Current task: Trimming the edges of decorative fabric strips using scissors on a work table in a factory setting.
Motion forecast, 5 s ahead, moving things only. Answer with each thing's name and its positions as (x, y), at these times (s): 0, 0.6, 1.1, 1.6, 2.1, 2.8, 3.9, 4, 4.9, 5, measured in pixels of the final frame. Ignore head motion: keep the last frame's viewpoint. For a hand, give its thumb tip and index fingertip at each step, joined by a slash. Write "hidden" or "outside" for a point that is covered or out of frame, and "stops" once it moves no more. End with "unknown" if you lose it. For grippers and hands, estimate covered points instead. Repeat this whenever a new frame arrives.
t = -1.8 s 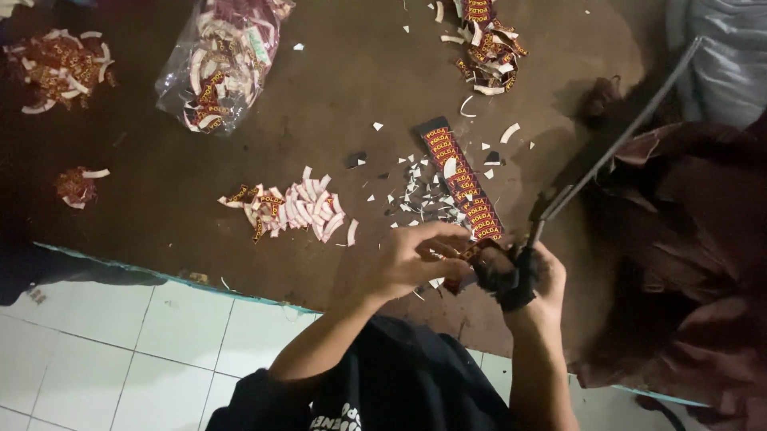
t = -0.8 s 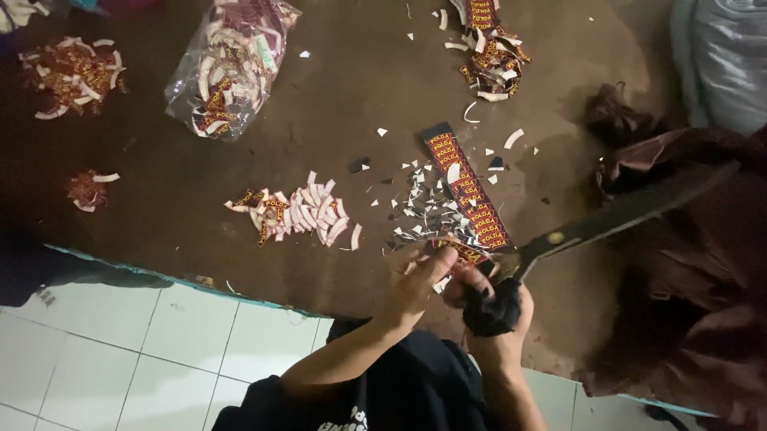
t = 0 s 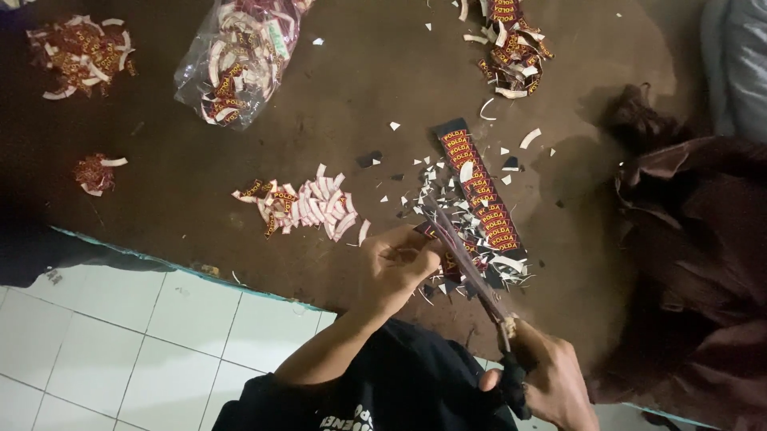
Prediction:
large scissors with black handles: (494, 309) (497, 301) (500, 298) (501, 293) (503, 290) (504, 289) (527, 284) (522, 282) (502, 291) (502, 289)
red and yellow POLDA fabric label: (439, 248) (432, 250) (431, 251) (435, 252) (436, 250) (436, 251) (411, 226) (407, 236) (427, 211) (431, 210)
left hand: (439, 251)/(441, 259) (436, 255)/(438, 260) (429, 258)/(427, 272) (433, 253)/(440, 265) (434, 250)/(442, 259) (438, 245)/(440, 263) (427, 237)/(429, 224) (428, 247)/(429, 231) (415, 204)/(422, 191) (414, 201)/(422, 192)
right hand: (481, 374)/(515, 360) (489, 368)/(519, 353) (482, 363)/(527, 349) (508, 347)/(534, 347) (519, 342)/(529, 323) (487, 344)/(534, 338) (508, 331)/(511, 343) (500, 332)/(502, 332) (485, 341)/(495, 347) (484, 341)/(490, 345)

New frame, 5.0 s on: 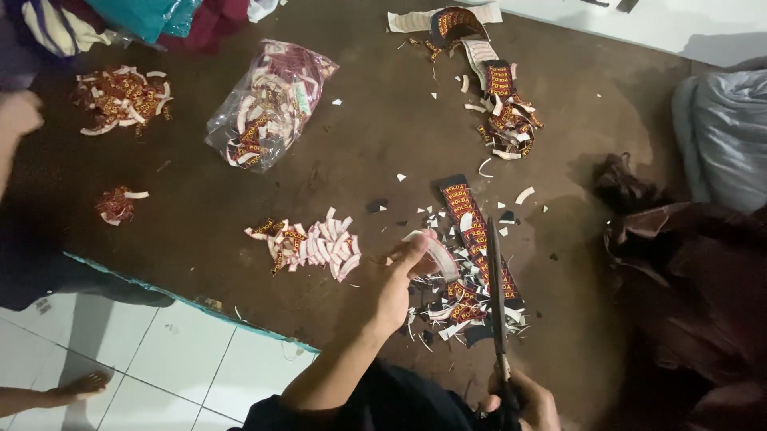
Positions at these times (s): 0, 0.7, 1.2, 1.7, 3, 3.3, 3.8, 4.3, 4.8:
large scissors with black handles: (500, 335) (498, 349) (497, 348) (497, 355) (496, 352) (497, 350) (498, 353) (512, 347) (490, 339)
red and yellow POLDA fabric label: (436, 254) (479, 263) (479, 269) (477, 280) (479, 281) (479, 280) (480, 277) (457, 246) (454, 252)
left hand: (422, 245)/(428, 238) (469, 266)/(467, 257) (483, 278)/(486, 269) (478, 285)/(482, 285) (484, 282)/(487, 288) (485, 283)/(488, 284) (485, 282)/(489, 282) (465, 258)/(457, 244) (465, 263)/(456, 250)
right hand: (483, 386)/(489, 392) (499, 415)/(491, 408) (487, 401)/(493, 414) (500, 411)/(504, 418) (501, 411)/(505, 420) (503, 410)/(506, 419) (493, 404)/(511, 419) (504, 391)/(501, 406) (494, 395)/(494, 406)

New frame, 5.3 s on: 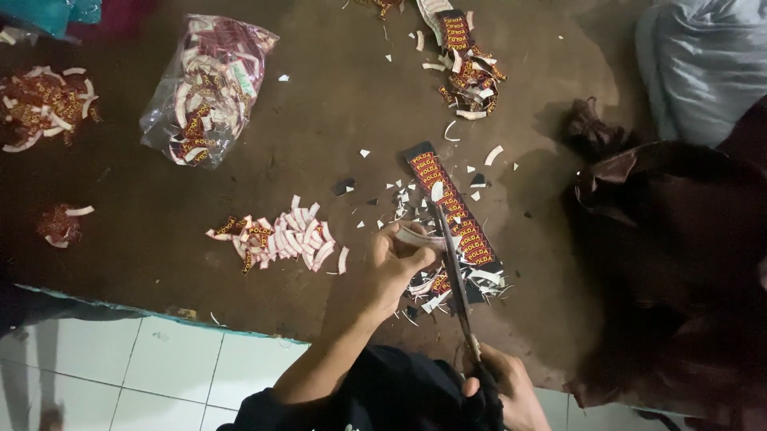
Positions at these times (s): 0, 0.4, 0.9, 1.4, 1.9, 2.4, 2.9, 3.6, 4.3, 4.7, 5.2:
red and yellow POLDA fabric label: (419, 238) (421, 239) (423, 241) (423, 242) (417, 241) (413, 218) (427, 227) (433, 234) (436, 234) (439, 238) (439, 240)
left hand: (434, 253)/(429, 235) (436, 253)/(429, 235) (436, 256)/(429, 236) (438, 255)/(428, 235) (434, 249)/(419, 235) (421, 238)/(422, 229) (429, 246)/(428, 238) (429, 254)/(428, 240) (430, 257)/(429, 242) (434, 259)/(434, 246) (439, 261)/(441, 250)
right hand: (465, 378)/(479, 381) (467, 377)/(477, 382) (467, 375)/(476, 380) (463, 368)/(479, 379) (470, 359)/(474, 375) (467, 366)/(472, 382) (461, 380)/(467, 385) (464, 378)/(470, 377) (460, 370)/(472, 373) (459, 368)/(466, 368) (453, 362)/(460, 366)

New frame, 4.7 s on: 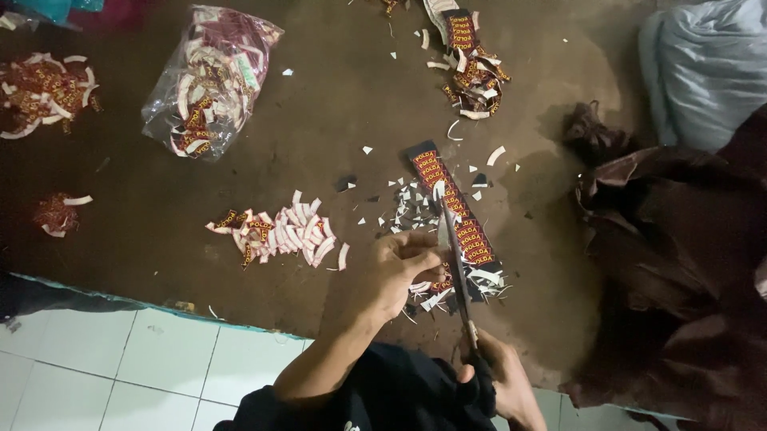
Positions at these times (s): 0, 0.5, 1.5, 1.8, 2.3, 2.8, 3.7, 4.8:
large scissors with black handles: (465, 311) (465, 311) (468, 311) (468, 310) (472, 310) (473, 311) (494, 290) (481, 308)
red and yellow POLDA fabric label: (445, 236) (445, 238) (449, 246) (453, 250) (455, 254) (457, 262) (452, 244) hidden
left hand: (440, 257)/(440, 244) (445, 259)/(447, 248) (441, 250)/(451, 247) (447, 254)/(457, 254) (447, 257)/(458, 253) (449, 249)/(454, 251) (450, 242)/(449, 232) (391, 254)/(382, 232)
right hand: (462, 365)/(467, 366) (456, 359)/(462, 364) (460, 362)/(470, 365) (458, 365)/(472, 365) (459, 358)/(477, 365) (462, 364)/(477, 366) (472, 334)/(479, 348) (465, 334)/(461, 347)

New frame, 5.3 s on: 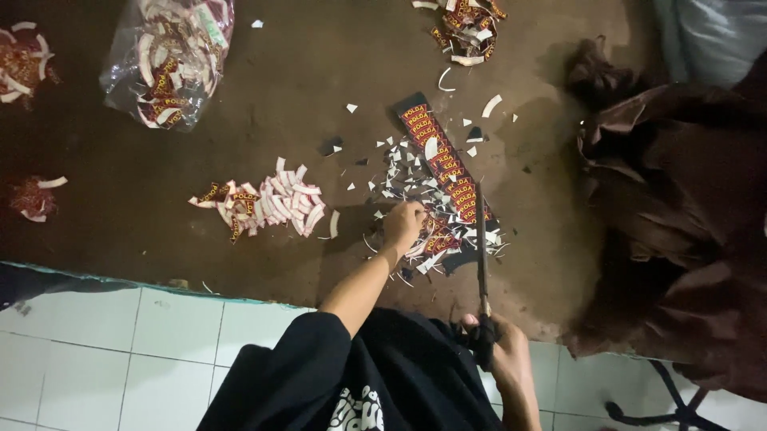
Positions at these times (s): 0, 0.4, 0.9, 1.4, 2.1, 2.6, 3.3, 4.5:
large scissors with black handles: (483, 287) (470, 281) (462, 277) (462, 274) (452, 286) stops
red and yellow POLDA fabric label: (428, 223) (400, 200) (392, 198) (399, 172) (413, 213) (415, 215) (419, 215) (389, 188)
left hand: (423, 211)/(423, 213) (401, 188)/(403, 179) (394, 183)/(397, 183) (397, 191)/(392, 176) (414, 218)/(417, 223) (420, 221)/(428, 222) (421, 223)/(430, 220) (398, 198)/(385, 182)
right hand: (466, 312)/(464, 336) (456, 304)/(449, 322) (450, 310)/(449, 324) (450, 313)/(451, 326) (454, 346)/(462, 343) (453, 346)/(464, 344) (459, 347)/(469, 344) (453, 345)/(451, 343)

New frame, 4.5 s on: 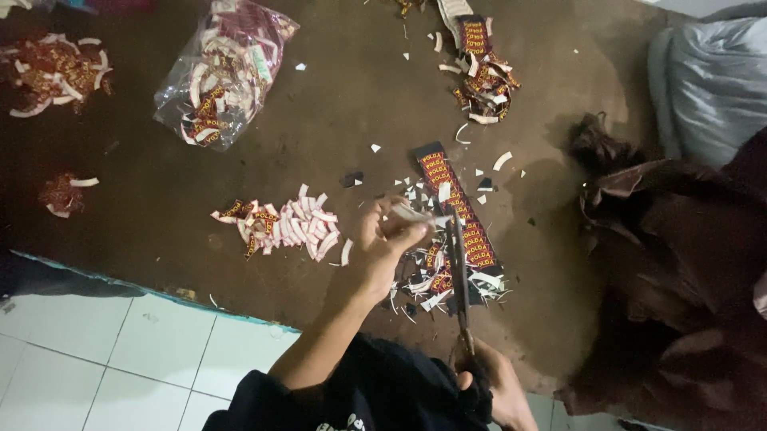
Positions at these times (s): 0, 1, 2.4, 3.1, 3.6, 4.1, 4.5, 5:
large scissors with black handles: (464, 318) (461, 302) (466, 303) (463, 315) (455, 318) (456, 314) (457, 310) (461, 306)
red and yellow POLDA fabric label: (418, 217) (422, 219) (417, 216) (418, 214) (425, 223) (432, 228) (432, 228) (442, 232)
left hand: (426, 227)/(415, 212) (428, 234)/(420, 216) (430, 229)/(429, 219) (424, 232)/(422, 217) (423, 237)/(424, 227) (427, 242)/(427, 229) (428, 243)/(429, 230) (441, 250)/(444, 240)
right hand: (464, 371)/(458, 373) (455, 353)/(461, 359) (455, 341)/(459, 357) (469, 370)/(461, 372) (460, 374)/(461, 374) (456, 365)/(458, 370) (455, 360)/(460, 368) (455, 358)/(460, 359)

